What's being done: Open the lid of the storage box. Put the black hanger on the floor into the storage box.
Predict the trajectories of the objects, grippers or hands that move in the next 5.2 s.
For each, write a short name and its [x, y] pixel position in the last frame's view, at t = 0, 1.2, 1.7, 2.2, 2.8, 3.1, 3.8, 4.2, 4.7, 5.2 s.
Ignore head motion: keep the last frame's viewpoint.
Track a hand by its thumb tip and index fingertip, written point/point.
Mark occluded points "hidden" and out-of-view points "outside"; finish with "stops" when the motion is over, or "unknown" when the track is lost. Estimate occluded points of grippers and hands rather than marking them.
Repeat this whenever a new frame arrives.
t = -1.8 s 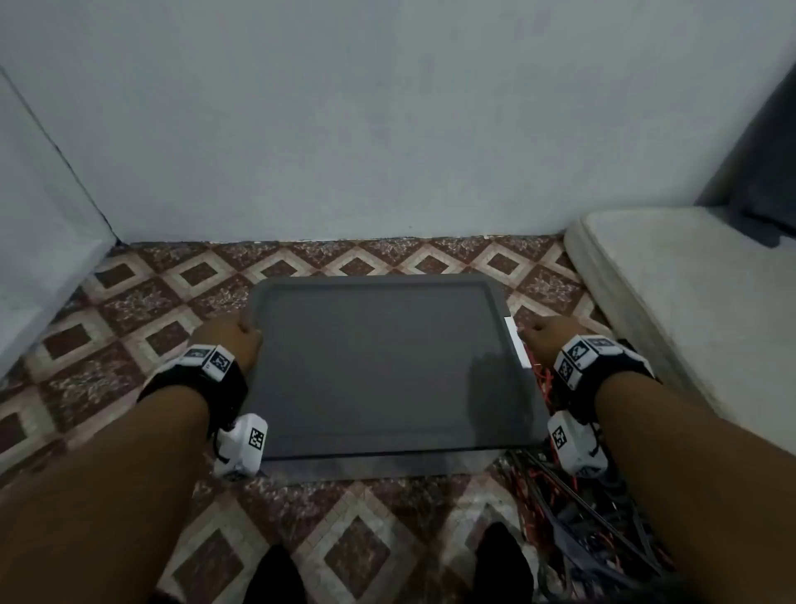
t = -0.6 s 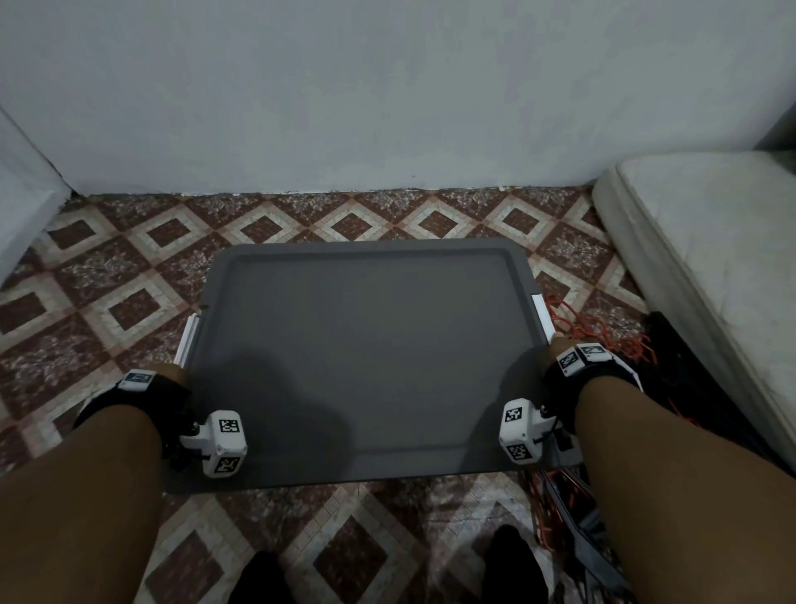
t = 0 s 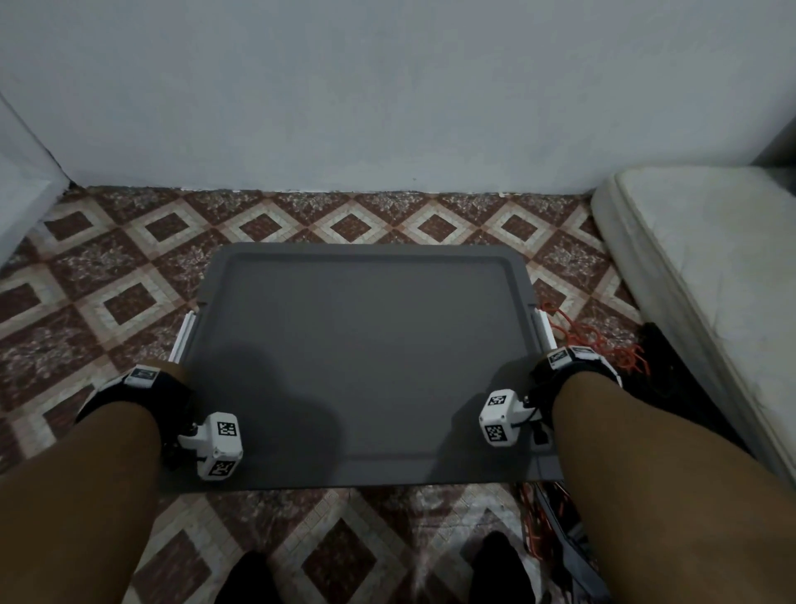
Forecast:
grey storage box lid: [367, 359] [365, 354] [374, 197] [366, 196] [361, 237] [365, 237] [598, 299] stops
left hand: [200, 395]/[187, 393] [174, 390]/[156, 383] [107, 129]/[80, 183] [227, 165]/[191, 174] [244, 239]/[224, 229] [244, 231]/[221, 207] [676, 410]/[667, 399] [625, 508]/[603, 485] [593, 533]/[579, 492] [601, 471]/[595, 466]
right hand: [526, 363]/[544, 362] [541, 371]/[558, 383] [634, 97]/[619, 183] [520, 142]/[524, 189] [504, 206]/[511, 225] [517, 201]/[533, 215] [782, 483]/outside [735, 530]/outside [689, 496]/[729, 470] [686, 503]/[703, 478]

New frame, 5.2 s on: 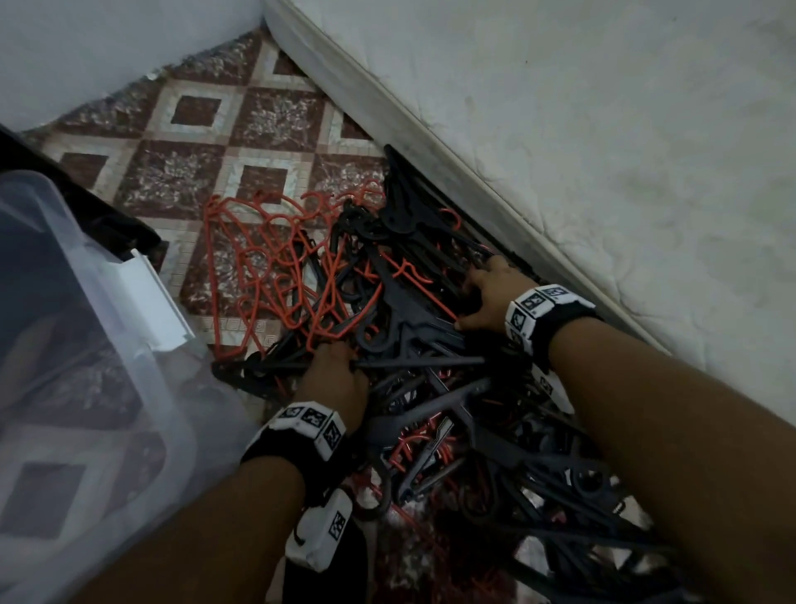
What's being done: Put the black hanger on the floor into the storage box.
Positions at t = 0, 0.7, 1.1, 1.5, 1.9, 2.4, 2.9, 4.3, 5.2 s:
black plastic hanger: hidden [417, 259] [405, 266] [422, 218] [460, 24] hidden outside outside outside
left hand: [359, 364]/[353, 362] [361, 360]/[304, 316] [378, 308]/[350, 314] [377, 248]/[388, 255] outside unknown
right hand: [453, 334]/[467, 293] [452, 345]/[465, 263] [427, 346]/[453, 294] [441, 315]/[473, 241] [448, 209]/[541, 67] unknown

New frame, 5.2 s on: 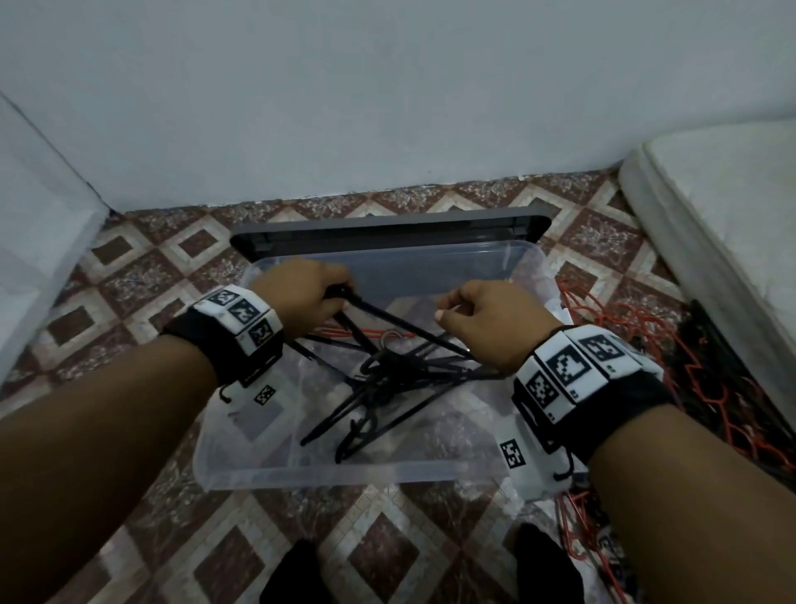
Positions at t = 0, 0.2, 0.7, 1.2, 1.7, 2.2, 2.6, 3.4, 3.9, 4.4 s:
black plastic hanger: [396, 339] [373, 308] [365, 283] [370, 244] [380, 248] [390, 243] [442, 294] [443, 308] [449, 327] [470, 307]
black plastic hanger: [379, 380] [379, 380] [362, 406] [389, 394] [381, 370] [376, 353] [324, 339] [283, 296] [322, 316] [290, 295]
left hand: [347, 300]/[356, 295] [313, 245]/[321, 244] [234, 199]/[247, 206] [196, 122]/[233, 153] [383, 371]/[371, 368] [362, 325]/[362, 328] [302, 307]/[315, 297] [276, 280]/[284, 271] [325, 274]/[313, 275] [279, 268]/[297, 243]
right hand: [437, 310]/[439, 311] [434, 342]/[440, 337] [402, 395]/[404, 343] [410, 335]/[415, 323] [410, 300]/[424, 321] [460, 272]/[461, 293] [485, 260]/[485, 248] [476, 254]/[462, 253] [474, 267]/[452, 265] [507, 262]/[488, 252]

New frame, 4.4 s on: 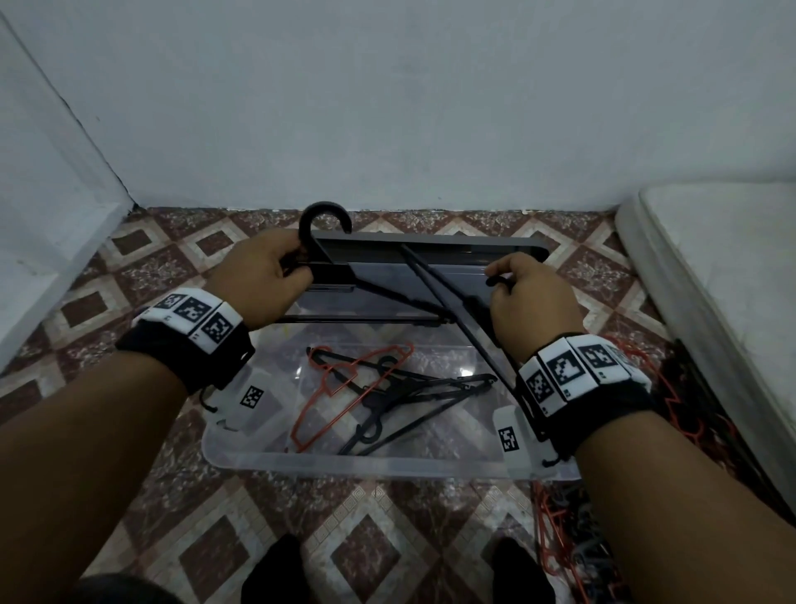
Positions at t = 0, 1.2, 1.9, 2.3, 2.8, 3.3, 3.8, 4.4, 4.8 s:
black plastic hanger: [470, 318] [485, 351] [435, 341] [430, 345] [450, 325] [459, 344] [480, 333] [494, 316] [513, 306]
black plastic hanger: [326, 286] [424, 339] [399, 393] [361, 375] [394, 364] [444, 357] [476, 335] [491, 318] [509, 309]
black plastic hanger: [408, 401] [408, 401] [408, 401] [408, 401] [408, 401] [408, 401] [408, 401] [424, 385] [422, 338]
left hand: [306, 268]/[325, 248] [457, 314]/[454, 273] [418, 352]/[416, 339] [405, 314]/[398, 322] [401, 314]/[378, 317] [442, 327]/[437, 319] [384, 373]/[369, 368] [387, 402]/[389, 383] [392, 351]/[394, 343]
right hand: [505, 281]/[489, 271] [467, 274]/[475, 275] [408, 310]/[414, 296] [435, 309]/[436, 253] [446, 275]/[438, 254] [448, 286]/[439, 259] [491, 281]/[488, 265] [504, 271]/[502, 259] [531, 253]/[529, 239]

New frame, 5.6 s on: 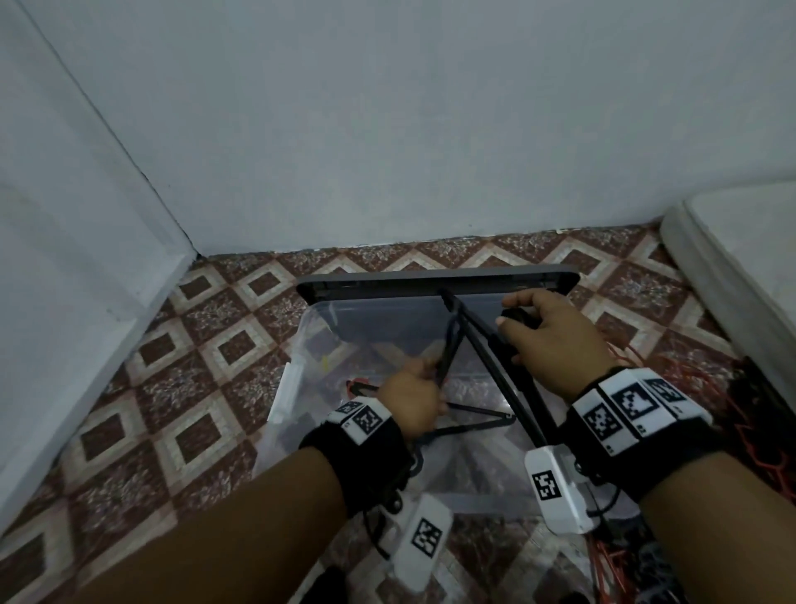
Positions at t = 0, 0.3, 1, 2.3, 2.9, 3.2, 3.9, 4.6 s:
black plastic hanger: [507, 361] [518, 373] [487, 358] [525, 337] [521, 354] [477, 393] [458, 389] [455, 353]
black plastic hanger: [504, 364] [515, 376] [483, 360] [522, 339] [518, 356] [477, 395] [458, 389] [455, 353]
black plastic hanger: [442, 367] [505, 429] [482, 369] [519, 342] [515, 361] [475, 395] [459, 389] [455, 353]
black plastic hanger: [429, 421] [429, 421] [429, 421] [427, 401] [451, 417] [462, 406] [461, 385] [456, 351]
left hand: [440, 395]/[449, 365] [521, 436]/[502, 410] [402, 446]/[402, 426] [426, 446]/[422, 443] [433, 371]/[437, 365] [458, 350]/[460, 345] [423, 389]/[417, 373] [416, 354]/[405, 356]
right hand: [494, 314]/[499, 304] [489, 326]/[503, 305] [498, 322]/[491, 300] [533, 309]/[527, 287] [517, 317]/[508, 300] [483, 350]/[462, 331] [483, 340]/[457, 321] [492, 362]/[497, 348]

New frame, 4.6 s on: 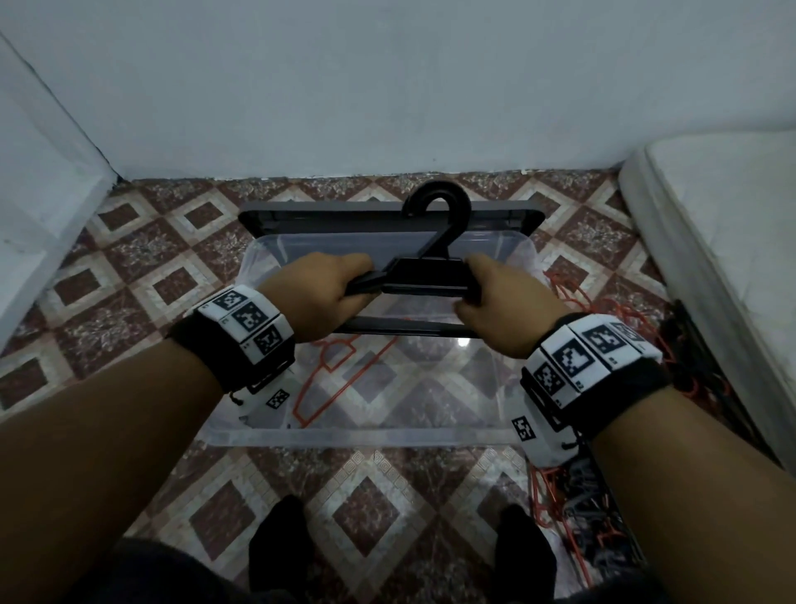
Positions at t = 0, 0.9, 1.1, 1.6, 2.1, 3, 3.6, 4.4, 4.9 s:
black plastic hanger: [420, 286] [405, 216] [395, 252] [440, 371] [449, 388] stops
black plastic hanger: [420, 286] [405, 216] [395, 252] [440, 371] [449, 388] stops
black plastic hanger: [420, 286] [405, 216] [395, 252] [440, 371] [449, 388] stops
black plastic hanger: [420, 286] [404, 217] [394, 252] [440, 371] [448, 388] stops
red plastic hanger: [338, 374] [338, 374] [338, 374] [338, 374] [338, 374] [382, 334] [378, 341] [368, 337] [389, 346]
left hand: [376, 291]/[364, 293] [377, 214]/[383, 234] [363, 233]/[369, 244] [427, 350]/[426, 356] [431, 382]/[426, 377] [323, 381]/[334, 358] [317, 375]/[314, 363] [308, 377]/[311, 347] unknown
right hand: [457, 300]/[462, 285] [408, 279]/[409, 269] [456, 322]/[461, 340] [503, 293]/[510, 299] [522, 285]/[517, 292] [522, 284]/[516, 292] [520, 284]/[515, 291] [524, 283]/[515, 291] [542, 268]/[538, 274]

